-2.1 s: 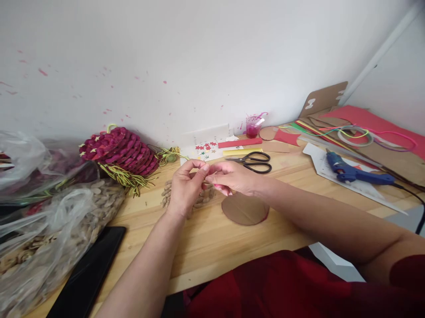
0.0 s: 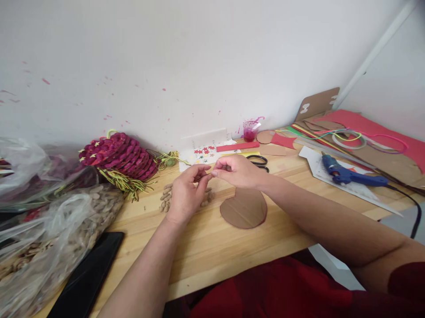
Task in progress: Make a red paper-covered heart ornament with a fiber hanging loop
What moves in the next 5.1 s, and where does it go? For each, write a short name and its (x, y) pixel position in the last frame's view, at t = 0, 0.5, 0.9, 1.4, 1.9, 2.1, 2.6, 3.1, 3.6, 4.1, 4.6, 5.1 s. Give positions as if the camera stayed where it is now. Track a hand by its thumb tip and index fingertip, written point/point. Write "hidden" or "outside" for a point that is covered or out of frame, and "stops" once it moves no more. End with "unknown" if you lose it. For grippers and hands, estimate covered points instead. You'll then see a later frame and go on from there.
yellow-green fiber strand: (211, 170) (214, 175) (215, 168) (216, 177) (215, 179) (214, 181) (210, 174) (206, 178) (208, 179) (208, 180) (207, 181) (208, 177)
left hand: (211, 176)/(212, 168) (205, 168)/(204, 155) (211, 176)/(215, 182) (220, 178)/(224, 177) (212, 172)/(214, 163) (219, 174)/(220, 179) (211, 173)/(212, 175) (204, 168)/(205, 168) stops
right hand: (212, 172)/(216, 176) (216, 168)/(228, 174) (219, 155)/(226, 162) (215, 171)/(225, 176) (216, 170)/(225, 174) (216, 173)/(223, 177) (225, 147)/(230, 156) (208, 180)/(207, 178) (212, 177)/(209, 179) (213, 176)/(214, 180) (214, 178)/(213, 180) (216, 182)/(214, 180)

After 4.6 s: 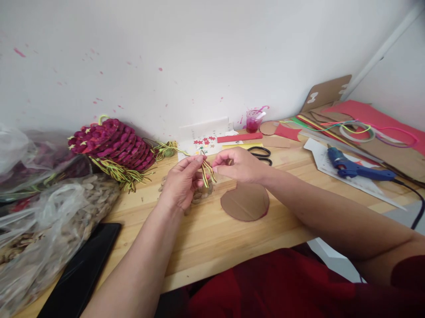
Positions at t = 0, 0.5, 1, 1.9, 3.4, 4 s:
yellow-green fiber strand: (207, 172) (208, 169) (208, 166) (201, 160) (214, 161) (220, 156)
left hand: (206, 157)/(204, 158) (207, 157)/(204, 159) (205, 156)/(200, 158) (205, 155)/(203, 160) (219, 167)/(215, 170) (221, 166)/(215, 171)
right hand: (216, 169)/(214, 171) (217, 173)/(215, 172) (216, 169)/(215, 170) (215, 162)/(216, 168) (212, 172)/(211, 167) (216, 152)/(224, 155)

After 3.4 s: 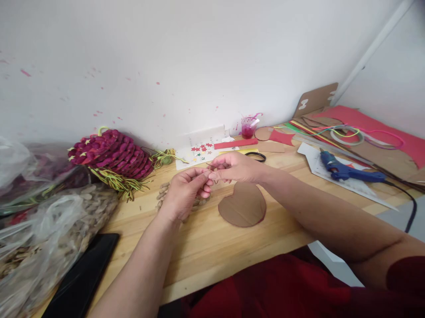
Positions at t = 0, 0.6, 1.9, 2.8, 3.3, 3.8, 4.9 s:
left hand: (215, 174)/(211, 177) (217, 173)/(212, 178) (216, 171)/(215, 170) (210, 169)/(207, 170) (209, 168)/(207, 168) (213, 169)/(209, 176) (213, 170)/(211, 172)
right hand: (209, 179)/(208, 174) (212, 159)/(220, 162) (212, 158)/(219, 161) (218, 149)/(219, 153) (204, 171)/(207, 174) (206, 169)/(207, 169) (208, 162)/(210, 163)

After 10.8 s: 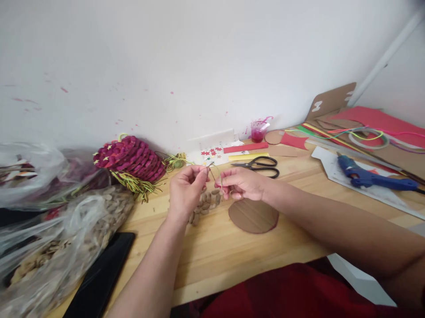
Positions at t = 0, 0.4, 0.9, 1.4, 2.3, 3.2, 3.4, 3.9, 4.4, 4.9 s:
left hand: (210, 169)/(209, 171) (204, 167)/(204, 169) (202, 165)/(199, 168) (216, 170)/(213, 171) (214, 169)/(210, 170) (217, 170)/(215, 172) (219, 171)/(215, 172) (216, 169)/(212, 171) stops
right hand: (216, 185)/(219, 186) (211, 186)/(216, 188) (211, 182)/(218, 187) (212, 177)/(215, 179) (211, 178)/(215, 178) (210, 180)/(216, 183) (212, 181)/(217, 183) (216, 182)/(219, 184) (215, 170)/(219, 175) (217, 180)/(219, 186)

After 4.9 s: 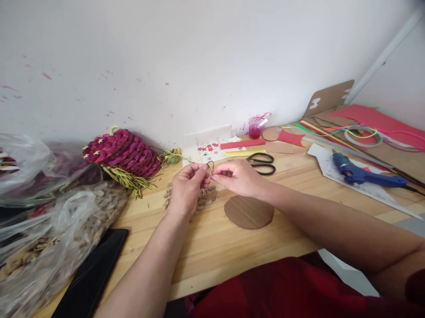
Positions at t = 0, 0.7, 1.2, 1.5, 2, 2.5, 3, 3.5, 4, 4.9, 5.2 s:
yellow-green fiber strand: (210, 168) (216, 175) (214, 175) (217, 175) (213, 173) (214, 177) (223, 174) (210, 171) (209, 171) (209, 172) (211, 175)
left hand: (210, 165)/(208, 169) (218, 172)/(214, 175) (218, 173)/(215, 177) (220, 173)/(216, 175) (215, 172)/(212, 174) (216, 175)/(212, 178) (223, 178)/(218, 178) (209, 167)/(205, 169) (205, 172)/(206, 173) (205, 173)/(206, 174) (205, 175)/(207, 177)
right hand: (214, 176)/(215, 182) (218, 172)/(208, 162) (217, 172)/(214, 172) (219, 170)/(218, 172) (218, 174)/(212, 170) (218, 166)/(218, 168) (216, 171)/(219, 171) (209, 178)/(213, 181) (205, 177)/(214, 182) (209, 178)/(216, 181) (210, 177)/(217, 181)

